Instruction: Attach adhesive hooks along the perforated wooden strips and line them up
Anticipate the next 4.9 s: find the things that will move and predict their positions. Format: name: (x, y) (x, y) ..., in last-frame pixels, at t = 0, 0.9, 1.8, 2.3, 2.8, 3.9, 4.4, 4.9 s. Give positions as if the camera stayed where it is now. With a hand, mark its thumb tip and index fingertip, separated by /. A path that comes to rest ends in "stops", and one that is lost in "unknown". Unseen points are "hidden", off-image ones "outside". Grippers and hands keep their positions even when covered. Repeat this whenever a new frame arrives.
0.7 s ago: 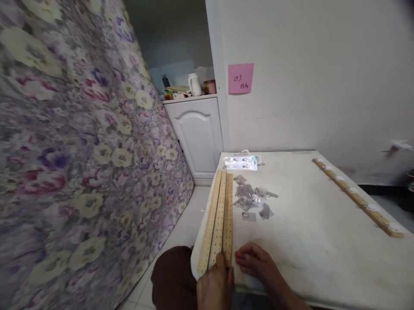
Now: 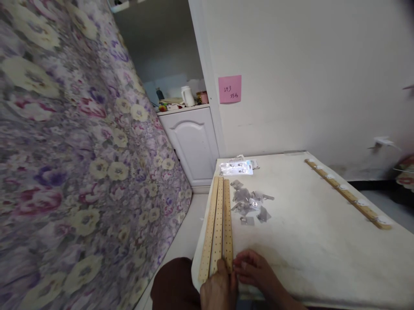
perforated wooden strip: (227, 222) (263, 248) (266, 233) (266, 233) (266, 233) (272, 236) (256, 225) (256, 225)
clear adhesive hook: (247, 220) (247, 220) (247, 220) (247, 220) (247, 220) (247, 220) (247, 220) (261, 214)
left hand: (229, 272)/(225, 270) (242, 268)/(242, 261) (241, 247)/(242, 233) (240, 248)/(242, 231) (240, 248)/(243, 230) (242, 244)/(243, 230) (234, 230)/(238, 230) (231, 227)/(233, 230)
right hand: (239, 261)/(239, 260) (310, 294)/(295, 274) (274, 226)/(272, 229) (254, 220)/(252, 220) (256, 215)/(253, 214) (286, 256)/(285, 252) (272, 224)/(268, 218) (266, 212)/(266, 214)

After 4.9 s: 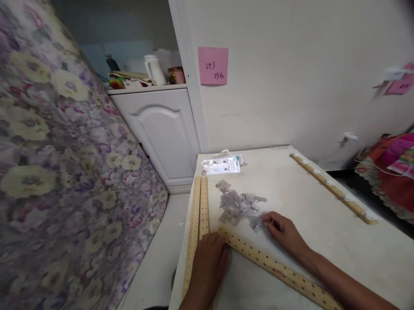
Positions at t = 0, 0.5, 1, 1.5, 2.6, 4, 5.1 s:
clear adhesive hook: (256, 224) (240, 233) (233, 245) (233, 246) (233, 240) (223, 235) (223, 235)
left hand: (222, 250)/(226, 253) (225, 250)/(223, 233) (228, 251)/(227, 239) (232, 253)/(231, 244) (224, 252)/(225, 255) (214, 256)/(221, 238) (216, 255)/(224, 239)
right hand: (264, 223)/(264, 226) (240, 230)/(244, 236) (234, 239)/(233, 243) (236, 242)/(231, 238) (236, 233)/(232, 234) (232, 226)/(226, 222) (232, 226)/(226, 223)

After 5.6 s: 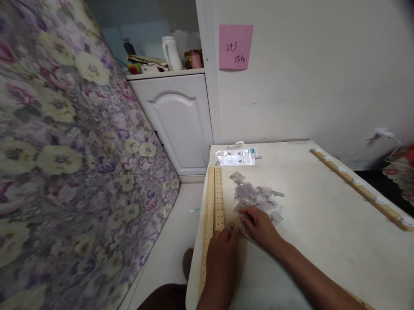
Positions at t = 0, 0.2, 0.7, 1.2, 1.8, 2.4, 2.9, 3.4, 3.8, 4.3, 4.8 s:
perforated wooden strip: (248, 237) (248, 237) (248, 237) (248, 237) (289, 260) (287, 272) stops
clear adhesive hook: (276, 217) (276, 217) (276, 217) (276, 217) (276, 217) (276, 217) (276, 217) (276, 218) (279, 219) (276, 225) (259, 234)
left hand: (230, 242)/(237, 227) (230, 242)/(237, 228) (230, 242)/(238, 228) (229, 243)/(237, 228) (229, 241)/(236, 236) (231, 241)/(237, 239) (230, 242)/(237, 241) (230, 243)/(238, 240) (230, 244)/(238, 239) (240, 256)/(251, 248) (242, 266)/(249, 244)
right hand: (246, 218)/(240, 212) (246, 219)/(240, 213) (244, 221)/(240, 213) (247, 220)/(242, 211) (290, 268)/(286, 257) (288, 262)/(289, 258) (280, 216)/(275, 208) (280, 221)/(272, 210) (286, 222)/(281, 216) (279, 220)/(283, 225) (259, 227)/(256, 227)

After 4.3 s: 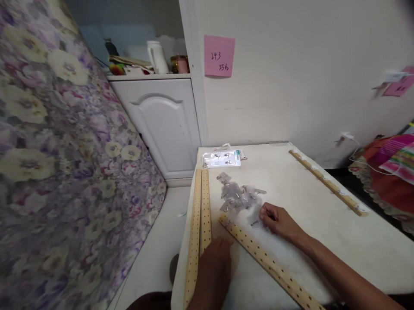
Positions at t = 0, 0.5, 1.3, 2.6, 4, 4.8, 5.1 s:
clear adhesive hook: (255, 219) (241, 228) (243, 234) (245, 235) stops
left hand: (225, 252)/(235, 244) (227, 262)/(234, 241) stops
right hand: (260, 215)/(264, 220) (242, 223)/(240, 224) (245, 229)/(243, 230) (246, 229)/(245, 230) (246, 229)/(246, 231) (245, 229)/(245, 228) (244, 232)/(245, 230)

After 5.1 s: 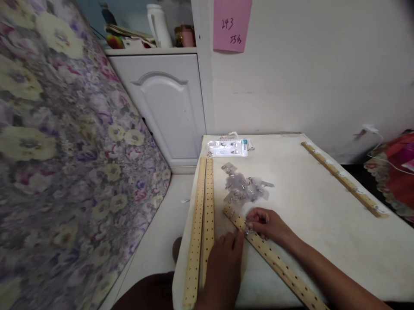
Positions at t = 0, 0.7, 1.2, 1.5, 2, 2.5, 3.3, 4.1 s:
clear adhesive hook: hidden (262, 193) (262, 193) (261, 193) (263, 208) (264, 221) (261, 238) (260, 242)
left hand: (230, 253)/(242, 231) (232, 249)/(243, 230) (254, 265)/(257, 256) (258, 267)/(263, 262) (260, 268)/(263, 261) (260, 267)/(263, 261) (261, 272)/(266, 258) (258, 275)/(266, 252)
right hand: (248, 224)/(249, 222) (255, 221)/(255, 218) (274, 198)/(272, 194) (271, 197)/(272, 197) (285, 212)/(283, 212) (287, 218)/(280, 216) (279, 242)/(273, 234) (276, 244)/(272, 238)

